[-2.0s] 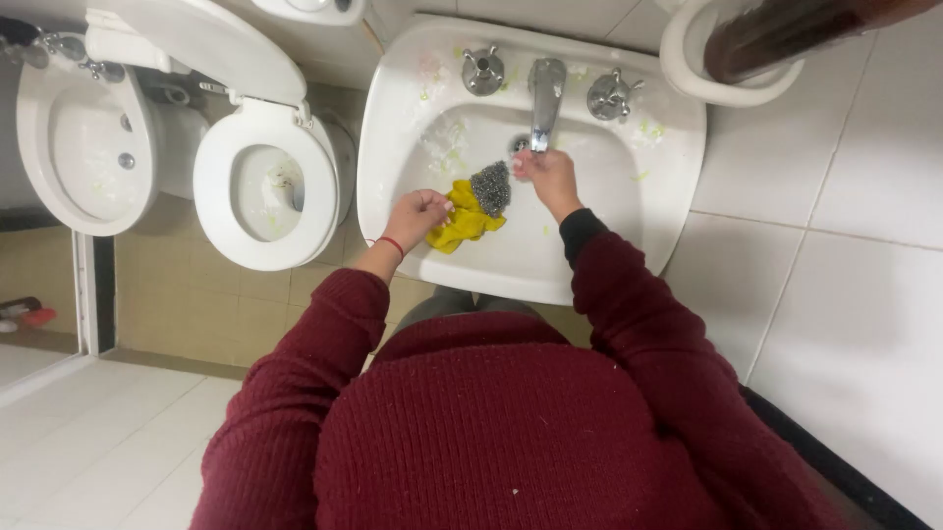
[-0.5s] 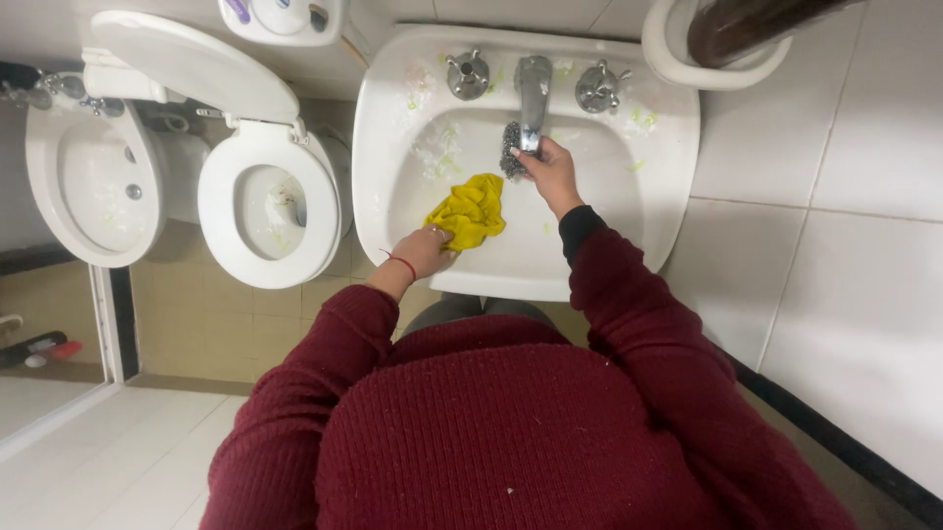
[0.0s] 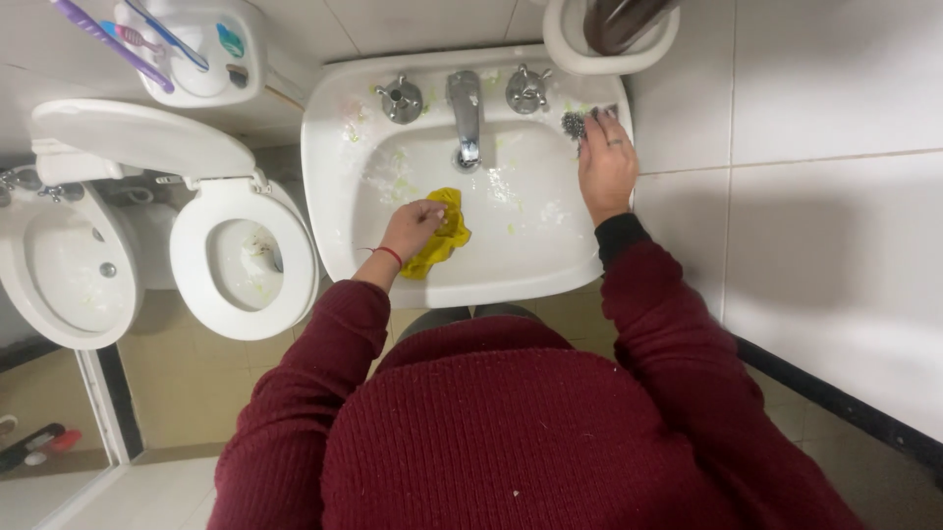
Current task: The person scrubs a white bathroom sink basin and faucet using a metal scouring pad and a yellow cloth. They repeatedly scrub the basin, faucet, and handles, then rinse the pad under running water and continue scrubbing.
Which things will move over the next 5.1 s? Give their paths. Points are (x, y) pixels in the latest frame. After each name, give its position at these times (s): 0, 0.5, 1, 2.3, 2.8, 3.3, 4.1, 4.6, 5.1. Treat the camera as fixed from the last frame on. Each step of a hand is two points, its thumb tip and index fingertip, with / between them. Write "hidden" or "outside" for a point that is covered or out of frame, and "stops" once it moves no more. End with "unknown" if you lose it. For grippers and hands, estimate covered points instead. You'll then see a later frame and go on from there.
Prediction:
metal scouring pad: (585, 125) (558, 102) (588, 115) (567, 110) (553, 212) (531, 212) (510, 199) (465, 229) (445, 243)
yellow cloth: (439, 233) (438, 229) (441, 228) (442, 220) (432, 226) (427, 222) (411, 226) (417, 224) (408, 231)
left hand: (440, 215)/(445, 208) (430, 225)/(438, 222) (439, 222)/(444, 223) (442, 221)/(445, 222) (442, 219)/(446, 221) (424, 227)/(428, 228) (408, 254)/(409, 253) (405, 259)/(407, 253) (398, 257)/(401, 254)
right hand: (585, 138)/(586, 115) (553, 124)/(565, 76) (577, 140)/(591, 101) (559, 127)/(578, 81) (560, 238)/(552, 210) (537, 232)/(531, 208) (524, 219)/(509, 198) (482, 246)/(465, 226) (454, 261)/(445, 246)

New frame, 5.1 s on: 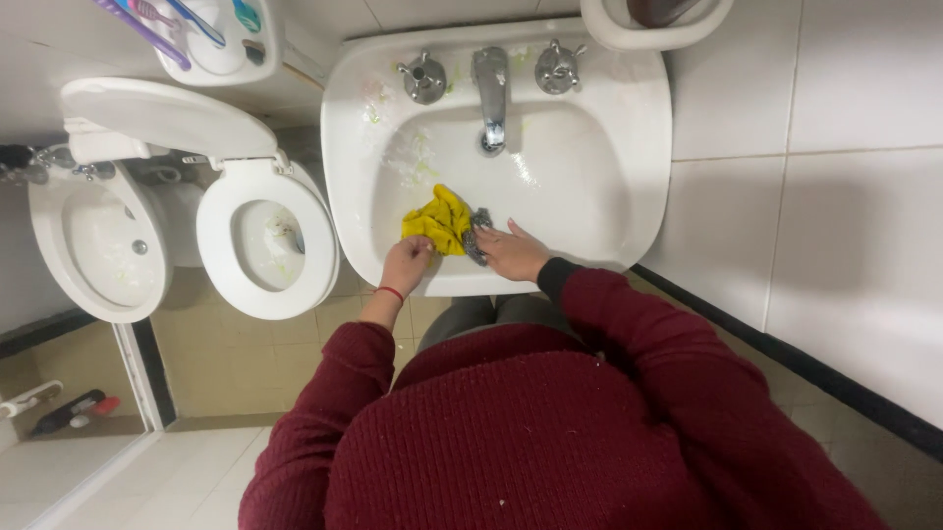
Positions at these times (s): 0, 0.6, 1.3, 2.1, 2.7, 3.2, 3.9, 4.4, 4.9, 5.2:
metal scouring pad: (477, 236) (491, 243) (499, 247) (560, 241) (625, 196) (618, 112) (595, 104) (624, 192) (605, 98) (581, 104)
yellow cloth: (439, 222) (454, 225) (458, 226) (458, 226) (460, 221) (471, 224) (470, 227) (478, 224) (475, 229) (465, 228)
left hand: (429, 250)/(431, 246) (434, 245)/(435, 245) (432, 244)/(434, 243) (431, 244)/(435, 247) (431, 238)/(435, 243) (435, 246)/(440, 251) (442, 246)/(443, 250) (462, 233)/(463, 235) (452, 247)/(459, 248) (447, 251)/(450, 252)
right hand: (487, 255)/(477, 239) (504, 259)/(488, 242) (516, 263)/(497, 246) (577, 251)/(558, 243) (629, 226)/(629, 191) (626, 148)/(627, 100) (596, 126)/(608, 76) (624, 222)/(628, 185) (614, 121)/(614, 80) (594, 126)/(585, 94)

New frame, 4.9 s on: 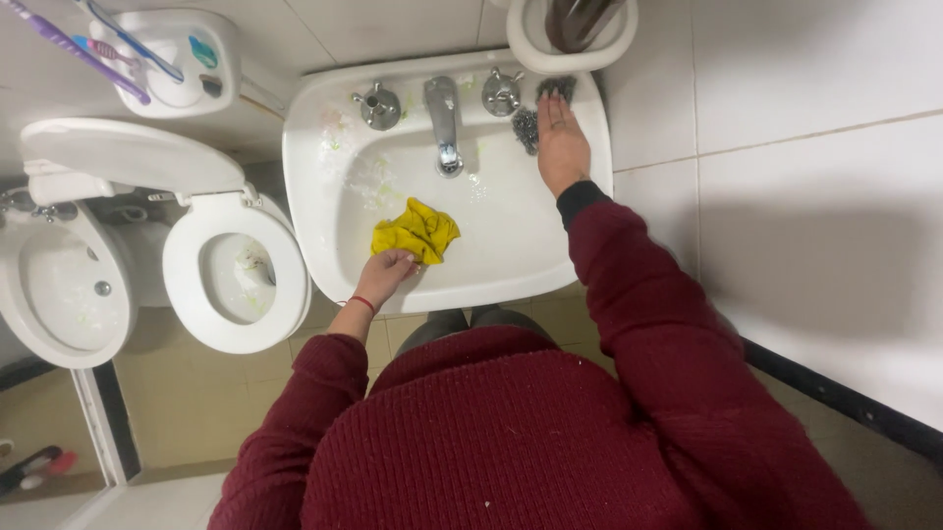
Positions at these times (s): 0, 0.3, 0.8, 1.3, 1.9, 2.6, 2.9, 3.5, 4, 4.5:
metal scouring pad: (539, 113) (519, 120) (493, 174) (448, 180) (424, 173) (338, 189) (357, 211) (347, 255) (300, 141) (314, 152)
yellow cloth: (415, 233) (400, 232) (386, 237) (344, 251) (345, 253) (182, 234) stops
left hand: (407, 259)/(415, 260) (402, 263)/(407, 265) (394, 256)/(398, 257) (365, 270)/(367, 264) (439, 285)/(430, 248) (314, 279)/(288, 248) (317, 290)/(304, 252) (312, 293)/(298, 250) (302, 281)/(281, 247) (311, 279)/(291, 246)
right hand: (550, 133)/(545, 96) (532, 139)/(521, 110) (510, 189)/(504, 160) (455, 191)/(447, 163) (429, 185)/(438, 172) (336, 218)/(344, 190) (363, 237)/(351, 209) (355, 270)/(340, 253) (318, 167)/(300, 131) (323, 185)/(310, 147)

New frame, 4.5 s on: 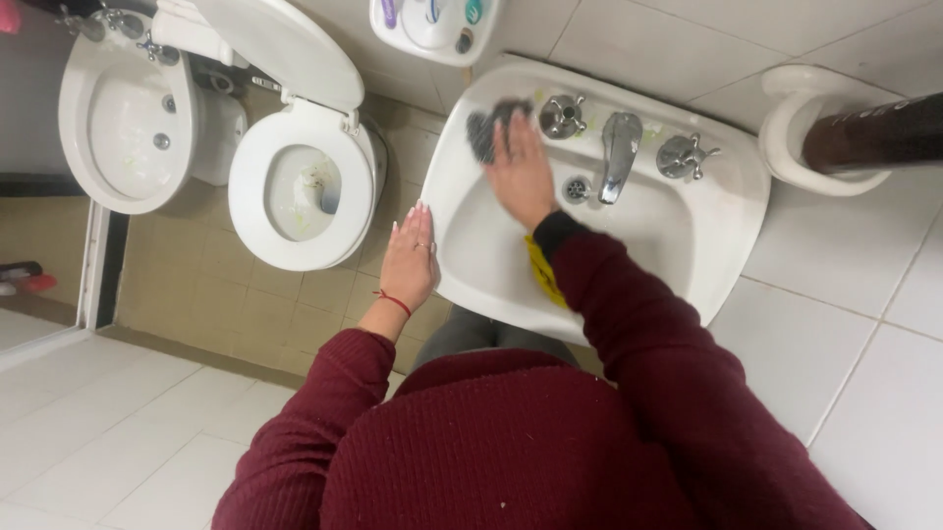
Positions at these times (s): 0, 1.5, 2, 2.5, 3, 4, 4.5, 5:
metal scouring pad: (497, 128) (480, 128) (490, 130) (503, 109) (439, 199) (503, 136) (496, 146) (476, 142)
right hand: (484, 163)/(497, 123) (457, 180)/(480, 126) (464, 176)/(491, 127) (473, 150)/(512, 100) (453, 240)/(440, 196) (483, 179)/(504, 132) (475, 187)/(496, 140) (458, 179)/(482, 138)

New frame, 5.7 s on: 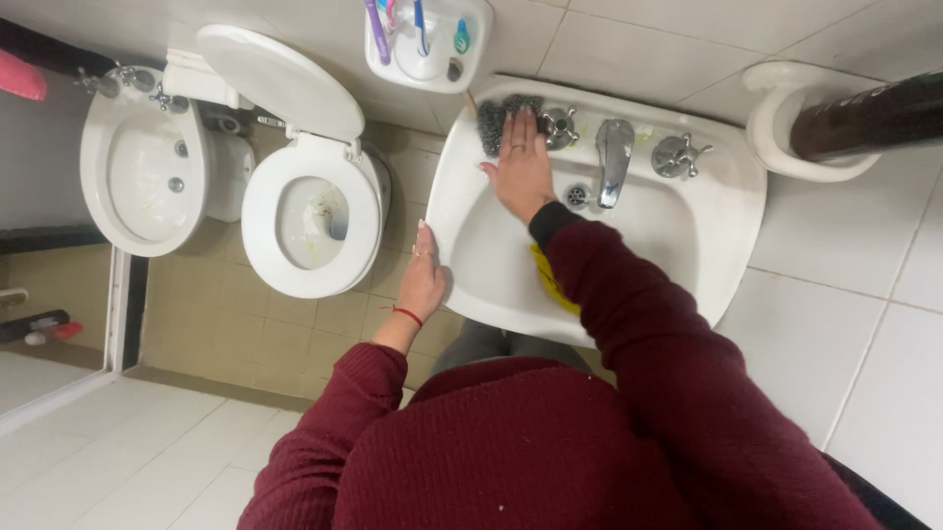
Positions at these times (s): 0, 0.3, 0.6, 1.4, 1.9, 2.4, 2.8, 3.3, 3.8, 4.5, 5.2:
metal scouring pad: (505, 122) (503, 126) (492, 154) (483, 173) (619, 156) (607, 141) (580, 118) (606, 102) (576, 110) (594, 120) (582, 112)
left hand: (434, 271)/(424, 225) (433, 269)/(423, 225) (433, 269)/(424, 226) (440, 256)/(425, 214) (467, 226)/(460, 185) (468, 223)/(464, 184) (463, 231)/(459, 190) (462, 234)/(454, 195) (464, 237)/(457, 199) (467, 239)/(455, 201) (548, 158)/(549, 122)
right hand: (482, 164)/(509, 117) (477, 175)/(497, 130) (475, 196)/(494, 150) (491, 179)/(481, 171) (620, 177)/(618, 152) (598, 161)/(597, 141) (593, 120)/(592, 118) (627, 97)/(627, 83) (601, 127)/(575, 115) (601, 135)/(601, 137) (579, 131)/(575, 124)

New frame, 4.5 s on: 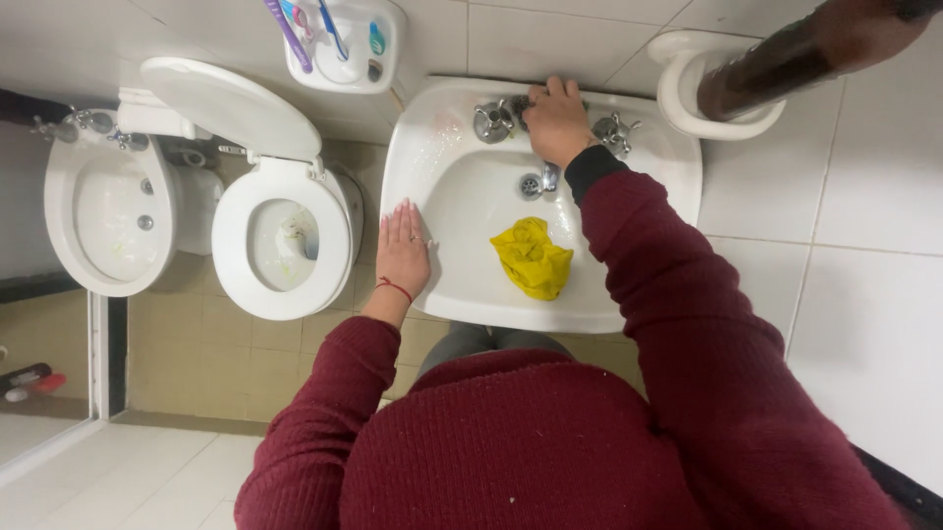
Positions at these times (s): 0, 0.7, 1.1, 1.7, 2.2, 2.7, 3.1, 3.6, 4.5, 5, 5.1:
metal scouring pad: (528, 110) (509, 103) (544, 92) (509, 99) (513, 96) (507, 96) (514, 98) (509, 147) (513, 111) (658, 124) (649, 125)
left hand: (425, 240)/(409, 204) (486, 151)/(484, 118) (487, 151)/(487, 116) (488, 151)/(487, 115) (485, 155)/(486, 119) (481, 162)/(483, 124) (479, 165)/(481, 128) (472, 168)/(473, 127) (493, 136)/(487, 98) stops
right hand: (535, 124)/(537, 126) (510, 121)/(505, 116) (550, 103)/(543, 97) (509, 113)/(512, 113) (512, 112)/(511, 103) (505, 110)/(505, 109) (526, 103)/(525, 98) (522, 118)/(516, 109) (512, 120)/(503, 97) (650, 148)/(655, 115) (645, 149)/(646, 119)

